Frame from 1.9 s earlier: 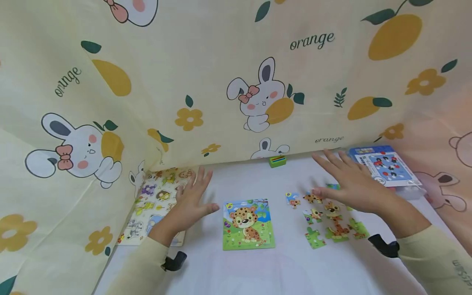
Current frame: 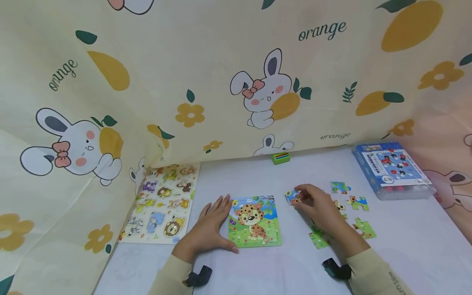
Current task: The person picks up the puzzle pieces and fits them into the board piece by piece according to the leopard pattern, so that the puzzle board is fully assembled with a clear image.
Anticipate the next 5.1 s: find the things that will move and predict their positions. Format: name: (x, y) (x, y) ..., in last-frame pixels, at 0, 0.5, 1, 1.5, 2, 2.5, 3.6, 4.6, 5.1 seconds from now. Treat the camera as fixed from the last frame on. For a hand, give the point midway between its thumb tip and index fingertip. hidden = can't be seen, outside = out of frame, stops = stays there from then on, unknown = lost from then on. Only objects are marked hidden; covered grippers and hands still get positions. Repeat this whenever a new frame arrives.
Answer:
blue corner puzzle piece with sun and leopard ear: (293, 197) (268, 207) (254, 206) (239, 206) stops
right hand: (297, 196) (274, 203) (262, 210) (249, 221) (242, 220) (260, 205) (348, 170) (325, 197) (322, 190)

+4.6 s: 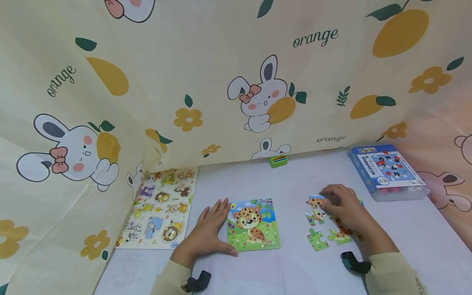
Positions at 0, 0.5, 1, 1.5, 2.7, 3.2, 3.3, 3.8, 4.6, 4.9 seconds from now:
puzzle piece with spotted leopard forehead: (316, 201) (310, 197) (293, 207) (269, 213) (250, 209) stops
right hand: (323, 198) (319, 192) (301, 199) (283, 205) (259, 205) (251, 218) (250, 220) (251, 225) (288, 188) (325, 172)

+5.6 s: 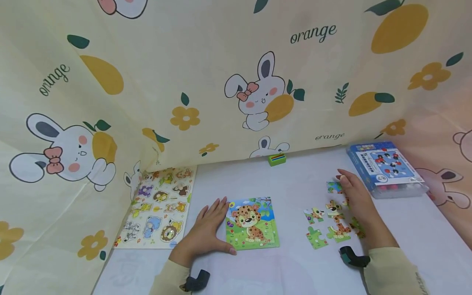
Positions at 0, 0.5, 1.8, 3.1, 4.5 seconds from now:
blue corner puzzle piece with green leaves: (335, 188) (333, 188) (326, 186) (268, 207) (263, 203)
right hand: (344, 172) (334, 178) (332, 181) (277, 204) (263, 217)

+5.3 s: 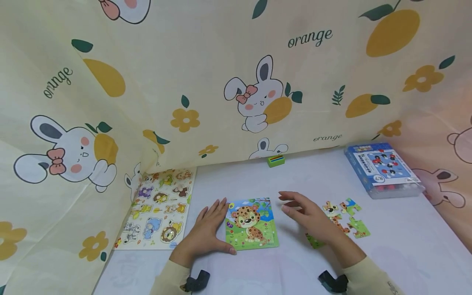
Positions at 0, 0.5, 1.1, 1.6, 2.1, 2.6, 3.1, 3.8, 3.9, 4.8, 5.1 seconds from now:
green puzzle piece with butterfly and leopard cheek: (313, 215) (313, 215) (313, 214) (313, 210) (297, 217) (276, 225) (263, 226) (244, 221) stops
right hand: (285, 200) (327, 187) (319, 211) (322, 207) (307, 209) (286, 219) (274, 221) (256, 224) (255, 223) (254, 219) (253, 216)

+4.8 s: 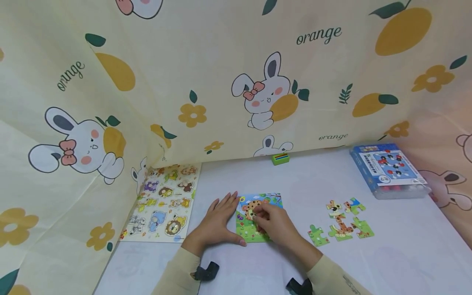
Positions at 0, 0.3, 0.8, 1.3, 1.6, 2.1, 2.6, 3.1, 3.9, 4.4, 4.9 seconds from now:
puzzle piece with leopard face: (335, 208) (335, 208) (335, 208) (335, 208) (335, 208) (334, 208) (333, 205) (308, 210) (264, 216) (258, 214) (258, 214)
right hand: (257, 216) (257, 213) (290, 199) (343, 187) (356, 185) (334, 206) (334, 200) (312, 206) (274, 217) (265, 211) (267, 209)

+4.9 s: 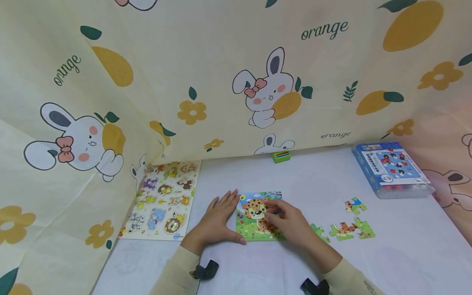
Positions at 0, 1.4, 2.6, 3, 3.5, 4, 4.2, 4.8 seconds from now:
blue and green puzzle piece with leopard ear: (355, 205) hidden (353, 205) (352, 204) (330, 204) (299, 215) (287, 216) (274, 211)
right hand: (268, 208) (365, 186) (358, 203) (359, 202) (341, 200) (308, 211) (297, 212) (282, 208)

